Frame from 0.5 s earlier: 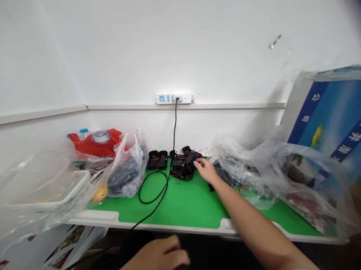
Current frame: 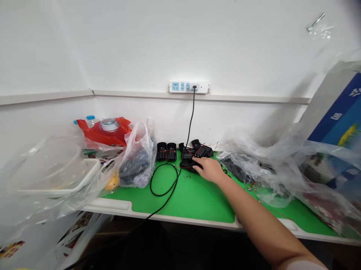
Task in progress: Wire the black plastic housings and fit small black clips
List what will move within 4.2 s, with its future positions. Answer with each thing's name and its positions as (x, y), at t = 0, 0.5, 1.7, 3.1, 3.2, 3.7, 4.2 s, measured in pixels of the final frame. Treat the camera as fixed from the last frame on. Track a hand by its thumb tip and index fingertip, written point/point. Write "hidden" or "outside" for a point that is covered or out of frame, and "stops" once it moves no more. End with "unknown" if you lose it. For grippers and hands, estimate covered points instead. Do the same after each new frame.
black plastic housing with wires: (200, 154) (218, 145) (210, 154) (208, 155) (207, 154) stops
right hand: (195, 167)/(194, 160) (226, 148)/(225, 152) (223, 180)/(223, 180) (216, 150)/(215, 156) (219, 148)/(218, 155) (217, 152)/(217, 152) (216, 152)/(214, 151)

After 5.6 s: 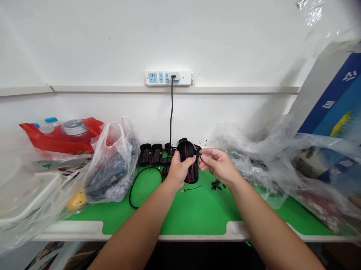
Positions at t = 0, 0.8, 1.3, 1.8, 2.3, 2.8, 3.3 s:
right hand: (202, 158)/(200, 154) (201, 162)/(199, 159) (202, 160)/(200, 155) (201, 160)/(199, 156) (201, 161)/(200, 158) (197, 160)/(198, 170) (197, 165)/(192, 169)

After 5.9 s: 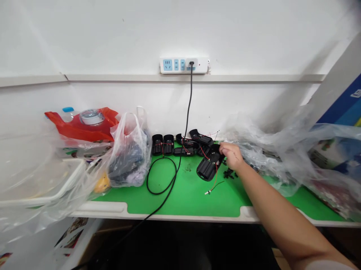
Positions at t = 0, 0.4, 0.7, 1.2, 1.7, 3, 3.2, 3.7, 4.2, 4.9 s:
black plastic housing with wires: (210, 164) (221, 171) (224, 169) (215, 146) (215, 149) (210, 153) (211, 152) (210, 151) (211, 152) (205, 150)
right hand: (222, 150)/(223, 156) (228, 153)/(227, 159) (228, 150)/(223, 155) (209, 154)/(209, 157) (215, 144)/(214, 149) (220, 150)/(219, 152) (220, 153)/(215, 150) (219, 150)/(217, 147) (218, 151)/(216, 149) (211, 151)/(210, 157)

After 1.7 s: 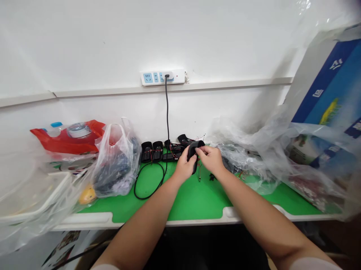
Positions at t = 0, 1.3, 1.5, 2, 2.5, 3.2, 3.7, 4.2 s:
black plastic housing with wires: (194, 154) (189, 159) (190, 159) (189, 158) (189, 158) (185, 156) (185, 159) (185, 160)
left hand: (197, 155)/(194, 145) (192, 153)/(191, 150) (194, 154)/(191, 152) (194, 154)/(190, 150) (195, 154)/(191, 149) (191, 153)/(186, 148) (190, 156)/(187, 153) (190, 157)/(187, 153)
right hand: (197, 149)/(197, 154) (202, 155)/(202, 157) (201, 158)/(198, 156) (199, 156)/(199, 152) (198, 157)/(198, 154) (192, 157)/(192, 163) (192, 160)/(189, 165) (192, 162)/(187, 165)

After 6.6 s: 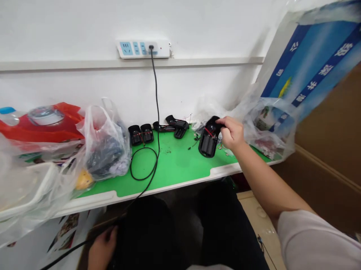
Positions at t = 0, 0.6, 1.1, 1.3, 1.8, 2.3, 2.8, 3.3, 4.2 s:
black plastic housing with wires: (210, 137) (204, 167) (194, 149) (195, 148) (195, 147) (188, 147) (191, 131) (189, 126) (190, 128)
small black clip: hidden hidden hidden hidden hidden hidden (198, 126) (197, 129) (192, 136)
right hand: (223, 128)/(214, 125) (198, 164)/(193, 154) (193, 167)/(190, 165) (194, 166)/(191, 163) (202, 157)/(197, 153) (191, 149)/(189, 149) (199, 129)/(198, 129) (199, 129)/(197, 127) (194, 136)/(192, 136)

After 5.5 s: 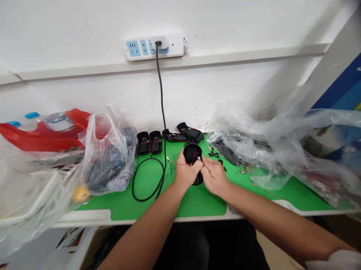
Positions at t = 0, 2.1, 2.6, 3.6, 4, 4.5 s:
black plastic housing with wires: (191, 132) (184, 133) (199, 151) (191, 158) stops
right hand: (201, 165)/(196, 167) (189, 130)/(191, 131) (211, 170)/(210, 161) (216, 177)/(217, 176) (213, 183)/(217, 178) (216, 177)/(214, 174)

